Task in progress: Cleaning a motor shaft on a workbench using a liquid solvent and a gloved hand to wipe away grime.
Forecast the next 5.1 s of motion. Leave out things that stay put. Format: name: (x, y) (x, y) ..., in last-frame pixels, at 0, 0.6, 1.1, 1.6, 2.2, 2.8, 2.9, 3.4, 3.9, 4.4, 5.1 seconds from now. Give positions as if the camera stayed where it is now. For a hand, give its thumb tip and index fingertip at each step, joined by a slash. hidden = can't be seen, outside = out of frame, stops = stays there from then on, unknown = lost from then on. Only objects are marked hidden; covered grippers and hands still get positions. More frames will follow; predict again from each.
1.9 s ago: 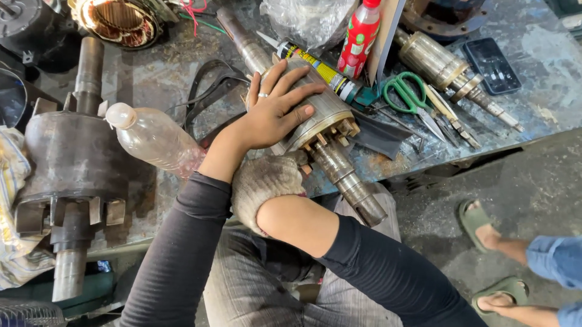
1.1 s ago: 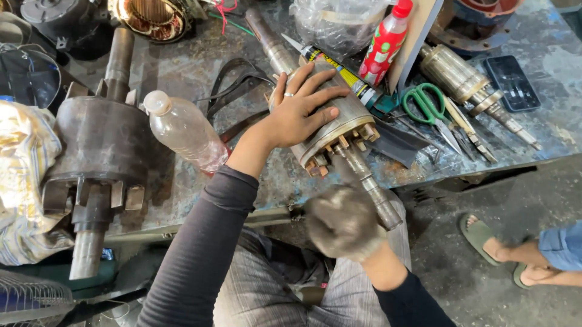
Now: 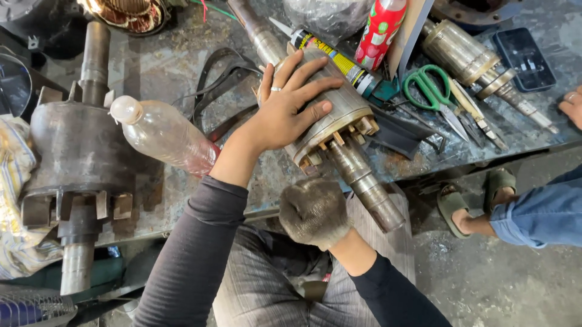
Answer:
steel motor rotor with keyed shaft: (323, 104) (320, 102) (328, 101) (335, 95) (336, 94) (333, 96) (333, 96) (329, 97) (327, 95) (323, 95) (322, 99)
left hand: (326, 104)/(341, 86) (328, 103)/(342, 85) (336, 98)/(349, 82) (346, 88)/(358, 77) (348, 84)/(360, 74) (343, 86)/(356, 77) (343, 87)/(356, 77) (342, 87)/(356, 78) (340, 88)/(352, 75) (333, 90)/(345, 78) (332, 94)/(343, 81)
right hand: (287, 191)/(302, 218) (318, 188)/(314, 219) (306, 188)/(296, 190) (314, 175)/(328, 200) (318, 166)/(332, 187) (312, 168)/(329, 189) (311, 171)/(327, 189) (274, 159)/(291, 175) (297, 161)/(300, 181) (304, 176)/(313, 187) (286, 161)/(305, 171)

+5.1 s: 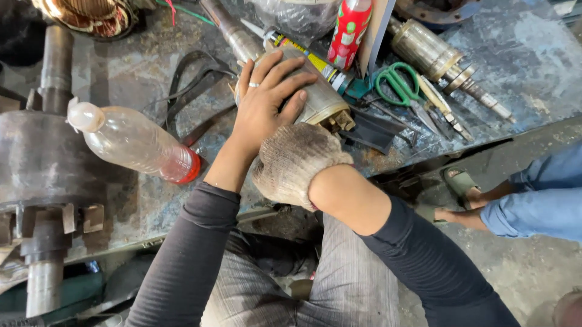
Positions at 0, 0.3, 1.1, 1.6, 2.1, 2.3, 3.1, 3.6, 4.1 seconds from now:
right hand: (262, 161)/(283, 170) (264, 163)/(286, 172) (275, 166)/(297, 180) (270, 174)/(293, 187) (267, 174)/(293, 189) (264, 174)/(292, 188) (259, 172)/(289, 186) (260, 169)/(285, 180) (264, 170)/(291, 181)

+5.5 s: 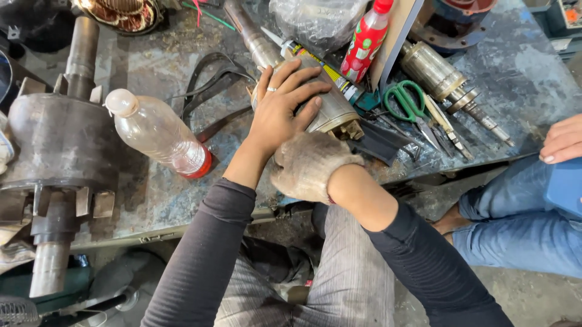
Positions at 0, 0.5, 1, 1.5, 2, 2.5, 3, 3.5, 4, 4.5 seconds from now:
steel motor rotor with keyed shaft: (306, 106) (306, 108) (309, 104) (309, 102) (312, 103) (314, 103) (318, 98) (321, 97) (321, 98) (313, 102)
left hand: (319, 100)/(329, 90) (319, 98)/(329, 89) (322, 97)/(331, 87) (322, 97)/(332, 86) (327, 96)/(337, 86) (330, 94)/(340, 85) (337, 89)/(345, 82) (340, 87)/(348, 80) (342, 86)/(349, 81) (335, 89)/(345, 83)
right hand: (274, 165)/(299, 181) (369, 142)/(352, 140) (287, 182)/(300, 200) (279, 196)/(293, 217) (301, 169)/(297, 183) (320, 177)/(297, 172) (336, 175)/(309, 169) (338, 175)/(310, 165) (343, 177)/(347, 154) (340, 125)/(359, 146)

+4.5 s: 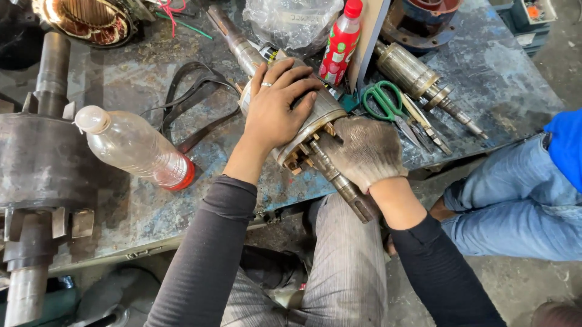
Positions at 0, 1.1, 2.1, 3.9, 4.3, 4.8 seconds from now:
left hand: (314, 94)/(323, 88) (306, 97)/(315, 88) (302, 99)/(312, 90) stops
right hand: (321, 129)/(341, 148) (316, 135)/(337, 143) (314, 141)/(330, 145) (300, 189)/(298, 182) (305, 180)/(309, 183) (315, 155)/(303, 154)

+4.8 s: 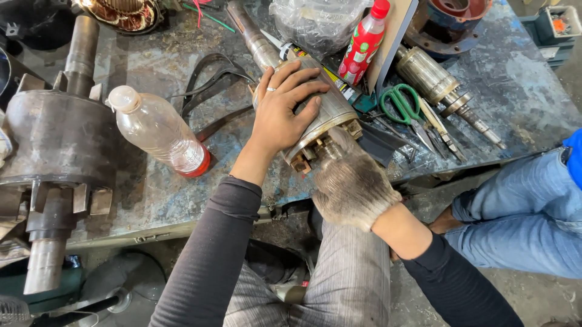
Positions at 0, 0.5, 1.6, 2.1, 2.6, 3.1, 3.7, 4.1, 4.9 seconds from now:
steel motor rotor with keyed shaft: (306, 107) (306, 107) (299, 107) (304, 108) (311, 102) (316, 103) (317, 100) (318, 102) (313, 106)
left hand: (319, 97)/(328, 88) (318, 96)/(329, 88) (311, 91)/(327, 87) (284, 90)/(297, 69) (300, 80)/(318, 73) (337, 87)/(340, 75) (350, 137)/(356, 109) (335, 144)/(345, 117) (274, 191)/(279, 171)
right hand: (332, 151)/(320, 149) (391, 116)/(367, 99) (339, 65)/(343, 59) (299, 83)/(304, 66) (359, 64)/(352, 67) (395, 123)/(382, 103) (377, 160)/(378, 133) (380, 154)/(380, 133) (373, 153)/(374, 146)

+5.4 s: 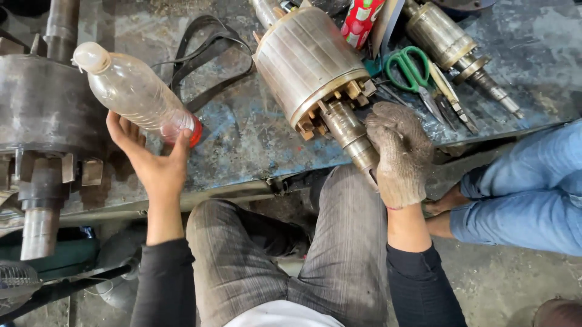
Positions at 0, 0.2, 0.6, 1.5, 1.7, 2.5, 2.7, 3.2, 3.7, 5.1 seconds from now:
clear plastic bottle of red solvent: (139, 95) (152, 87) (218, 165) (225, 211) (217, 210) (198, 196) (195, 182) (185, 181) (214, 178) (165, 96)
left hand: (188, 132)/(109, 113) (197, 113)/(134, 87) (219, 187)/(192, 149) (206, 205)/(200, 184) (191, 197)/(199, 180) (185, 159)/(213, 159) (180, 152)/(210, 151) (174, 153)/(198, 152) (200, 177)/(200, 146) (215, 120)/(158, 100)
right hand: (372, 118)/(373, 109) (383, 120)/(381, 109) (405, 166)/(359, 125) (341, 197)/(296, 166) (312, 217)/(289, 185) (277, 205)/(282, 189) (294, 193)/(282, 201) (296, 195)/(290, 204) (283, 182)/(270, 179) (320, 131)/(323, 121)

